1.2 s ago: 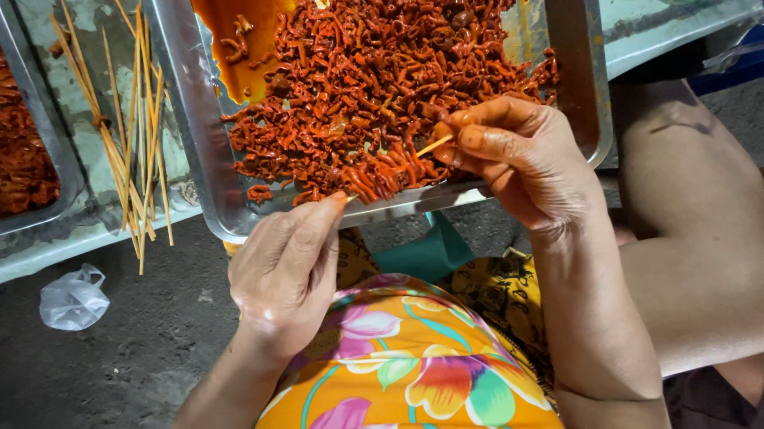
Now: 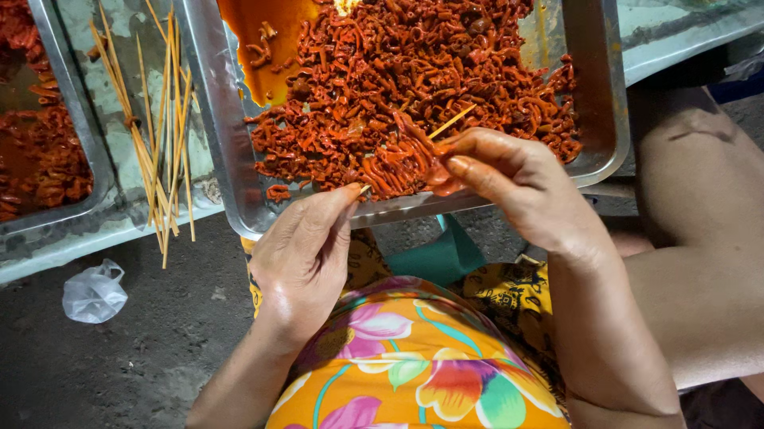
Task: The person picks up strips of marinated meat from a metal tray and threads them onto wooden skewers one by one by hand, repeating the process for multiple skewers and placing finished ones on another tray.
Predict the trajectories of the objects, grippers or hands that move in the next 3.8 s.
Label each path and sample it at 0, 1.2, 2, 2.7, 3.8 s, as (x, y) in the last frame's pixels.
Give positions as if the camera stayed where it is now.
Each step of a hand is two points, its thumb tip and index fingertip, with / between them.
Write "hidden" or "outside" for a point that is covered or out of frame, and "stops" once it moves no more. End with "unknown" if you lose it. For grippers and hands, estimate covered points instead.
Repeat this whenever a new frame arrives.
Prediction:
wooden skewer threaded with red meat: (408, 156) (416, 156) (405, 157) (383, 159) (365, 138)
left hand: (351, 207)/(350, 191) (359, 214)/(361, 189) (355, 232)/(357, 190) (340, 216)/(336, 186) (328, 195)/(319, 177)
right hand: (457, 166)/(441, 168) (487, 122)/(485, 102) (485, 119)/(490, 95) (502, 123)/(505, 81) (551, 127)/(560, 74)

